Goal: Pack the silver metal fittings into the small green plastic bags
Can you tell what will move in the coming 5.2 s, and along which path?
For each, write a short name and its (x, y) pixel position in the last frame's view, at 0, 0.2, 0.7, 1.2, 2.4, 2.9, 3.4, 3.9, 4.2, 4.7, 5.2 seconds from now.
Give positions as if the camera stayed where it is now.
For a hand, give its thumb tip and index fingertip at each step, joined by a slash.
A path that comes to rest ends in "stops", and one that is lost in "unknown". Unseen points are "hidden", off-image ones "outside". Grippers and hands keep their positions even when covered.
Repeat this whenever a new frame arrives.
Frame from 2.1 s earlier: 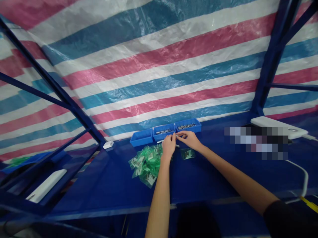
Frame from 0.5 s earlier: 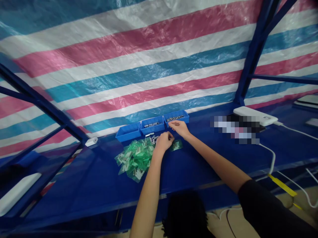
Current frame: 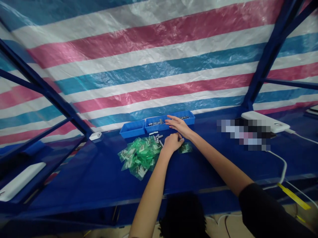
left hand: (184, 141)/(182, 140) (177, 136)/(176, 135) (169, 126)/(168, 126) (168, 122)/(170, 132) (168, 123)/(166, 130) (163, 134)/(163, 134) (178, 140)/(177, 138) (174, 135)/(173, 130) (169, 128)/(166, 124) (166, 124)/(166, 126) (159, 133)/(158, 133)
right hand: (169, 122)/(166, 118) (170, 126)/(168, 125) (177, 145)/(172, 138) (170, 128)/(168, 127) (167, 132)/(168, 133) (171, 125)/(170, 125) (173, 129)/(171, 128) (169, 124)/(166, 123) (170, 126)/(168, 128) (167, 130)/(166, 125) (173, 122)/(172, 126)

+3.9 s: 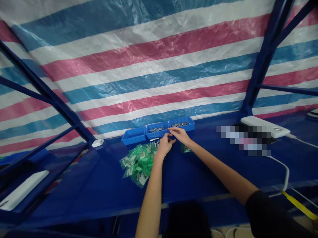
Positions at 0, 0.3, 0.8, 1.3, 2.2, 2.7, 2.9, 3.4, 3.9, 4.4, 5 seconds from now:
left hand: (175, 141)/(174, 136) (170, 134)/(167, 130) (167, 131)/(167, 132) (160, 140)/(159, 139) (169, 144)/(167, 141) (174, 148)/(171, 147) (174, 146)/(172, 146) (170, 136)/(169, 135) (166, 132)/(166, 130) (160, 132)/(161, 130) (148, 131)/(149, 130)
right hand: (170, 131)/(167, 129) (170, 132)/(169, 134) (167, 136)/(167, 132) (174, 129)/(172, 132) (173, 132)/(172, 132) (172, 132)/(171, 132) (169, 130)/(166, 124) (169, 133)/(169, 138) (169, 134)/(167, 132) (170, 136)/(170, 135) (165, 141)/(161, 133)

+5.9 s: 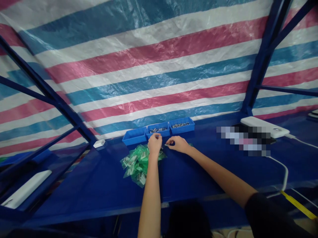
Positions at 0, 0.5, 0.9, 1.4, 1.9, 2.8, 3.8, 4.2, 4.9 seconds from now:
silver metal fitting: (166, 145) (167, 133) (169, 131) (169, 132) (167, 134) (173, 132) hidden hidden hidden
left hand: (159, 136)/(161, 135) (166, 132)/(169, 138) (170, 132)/(172, 137) (167, 132)/(169, 132) (167, 132)/(167, 135) (172, 149)/(175, 142) (171, 152)/(170, 145) (171, 138)/(165, 132) (168, 132)/(163, 129)
right hand: (169, 146)/(167, 145) (169, 134)/(169, 132) (170, 132)/(169, 128) (171, 132)/(171, 127) (167, 136)/(167, 132) (174, 132)/(174, 133) (170, 130)/(169, 127) (168, 135)/(168, 137) (168, 133)/(167, 133)

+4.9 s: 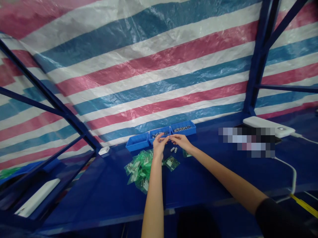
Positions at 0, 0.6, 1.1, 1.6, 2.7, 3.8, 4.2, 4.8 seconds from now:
left hand: (169, 136)/(165, 133) (175, 152)/(173, 152) (173, 142)/(172, 143) (168, 137)/(167, 136) (174, 146)/(173, 146) (162, 154)/(161, 152) (166, 153)/(166, 149) (167, 140)/(167, 146)
right hand: (170, 138)/(168, 138) (174, 135)/(173, 136) (171, 140)/(170, 141) (168, 144)/(167, 139) (170, 138)/(169, 139) (170, 133)/(168, 128) (170, 151)/(168, 149) (168, 143)/(167, 143)

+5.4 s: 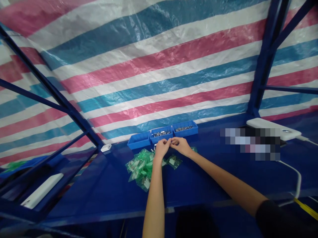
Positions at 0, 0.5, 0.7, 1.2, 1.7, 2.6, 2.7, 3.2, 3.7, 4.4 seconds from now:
left hand: (171, 139)/(169, 146) (168, 140)/(167, 143) (172, 151)/(171, 150) (175, 151)/(174, 150) (175, 144)/(173, 144) (170, 140)/(169, 137) (168, 140)/(168, 136) (163, 150)/(163, 146) (166, 150)/(162, 146) (148, 141)/(148, 135)
right hand: (169, 145)/(169, 142) (172, 139)/(171, 139) (173, 138)/(174, 140) (173, 141)/(174, 141) (171, 140)/(170, 140) (171, 144)/(170, 139) (171, 142)/(170, 140) (175, 138)/(173, 139) (176, 137)/(175, 139) (176, 137)/(175, 139)

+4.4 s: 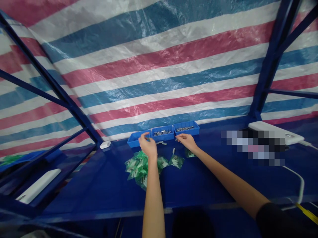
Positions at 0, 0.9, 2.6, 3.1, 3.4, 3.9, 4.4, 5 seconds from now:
silver metal fitting: (173, 151) (173, 151) (174, 148) (174, 145) (175, 136) (173, 137) (175, 136) (178, 136)
left hand: (149, 139)/(148, 134) (157, 150)/(156, 144) (166, 143)/(163, 140) (169, 143)/(169, 146) (170, 136)/(171, 142) (172, 134)/(176, 144) (171, 134)/(172, 137) (170, 147)/(172, 144)
right hand: (177, 137)/(176, 138) (174, 156)/(171, 151) (174, 152)/(173, 150) (175, 146)/(174, 146) (175, 138)/(174, 139) (174, 138)/(173, 137) (175, 138)/(175, 137) (177, 137)/(176, 136)

